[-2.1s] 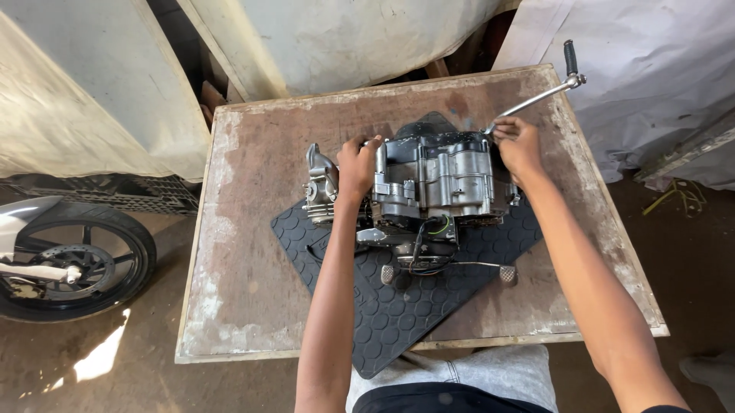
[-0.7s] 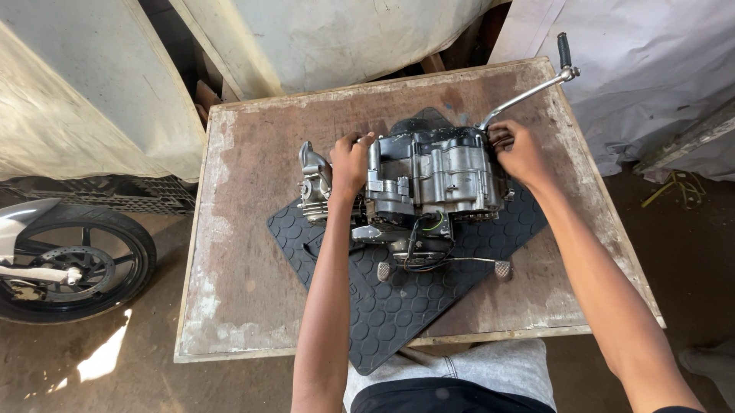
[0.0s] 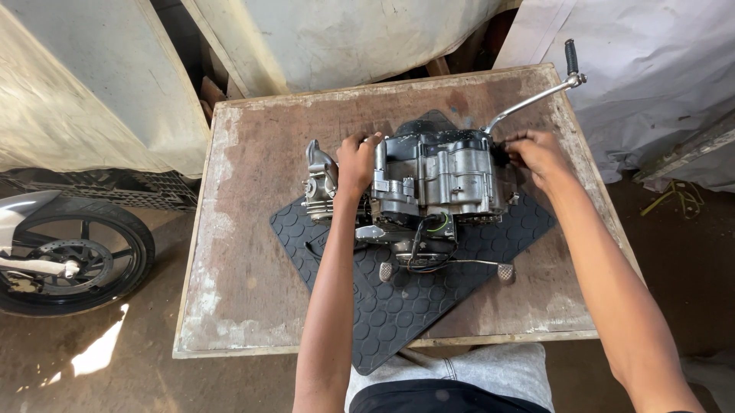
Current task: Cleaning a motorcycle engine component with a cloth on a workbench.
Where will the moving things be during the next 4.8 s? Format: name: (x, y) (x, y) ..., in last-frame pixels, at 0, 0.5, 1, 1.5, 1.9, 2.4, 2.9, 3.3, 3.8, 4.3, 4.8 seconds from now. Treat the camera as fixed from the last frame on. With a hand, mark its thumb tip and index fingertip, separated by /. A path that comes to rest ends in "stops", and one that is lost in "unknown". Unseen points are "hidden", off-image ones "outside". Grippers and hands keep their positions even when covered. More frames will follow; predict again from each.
dark olive cleaning cloth: (501, 153) (496, 142) (465, 131) (437, 127) (432, 126) (424, 144) (401, 137) (397, 141) (408, 127) (426, 141) (436, 125)
right hand: (509, 147)/(506, 139) (493, 146)/(488, 138) (464, 147)/(460, 132) (400, 131)/(435, 143) (413, 132)/(451, 137) (424, 124)/(413, 127) (403, 135)/(400, 133) (397, 140)/(407, 140) (409, 134)/(410, 129) (432, 148)/(432, 142) (441, 137)/(443, 132)

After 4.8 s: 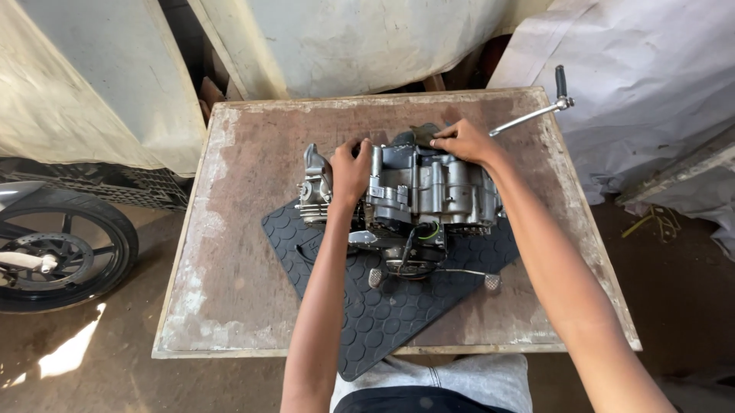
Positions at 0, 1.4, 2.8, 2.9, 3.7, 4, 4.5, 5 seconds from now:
dark olive cleaning cloth: (428, 134) (459, 126) (431, 131) (431, 130) (458, 132) (474, 152) (445, 133) (439, 137)
left hand: (369, 141)/(375, 146) (366, 136)/(374, 142) (489, 183)/(446, 135) (492, 182)/(447, 134) (495, 168)/(472, 141) (490, 178)/(476, 149) (481, 178)/(451, 147) (474, 166)/(445, 149)
right hand: (433, 146)/(435, 142) (463, 107)/(462, 95) (498, 161)/(490, 157) (499, 160)/(492, 157) (502, 162)/(495, 156) stops

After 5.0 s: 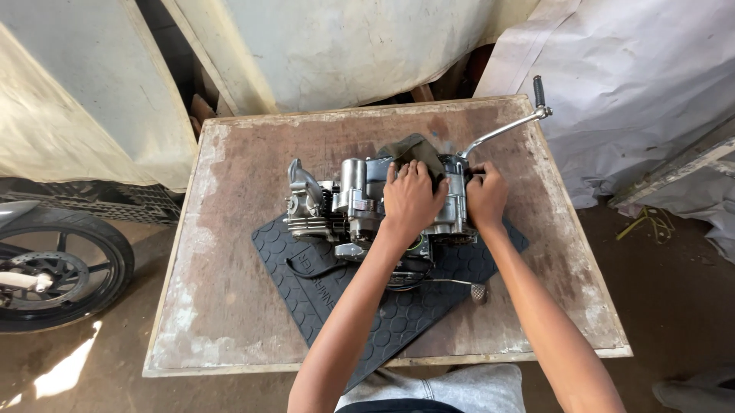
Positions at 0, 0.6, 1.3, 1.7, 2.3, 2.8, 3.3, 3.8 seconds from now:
dark olive cleaning cloth: (413, 154) (394, 171) (394, 160) (400, 150) (429, 164) (424, 149) (421, 154) (417, 148)
left hand: (448, 182)/(420, 165) (442, 179)/(395, 172) (446, 174)/(396, 160) (448, 172)/(408, 150) (436, 179)/(426, 156) (468, 179)/(437, 154) (459, 198)/(437, 161) (464, 180)/(437, 155)

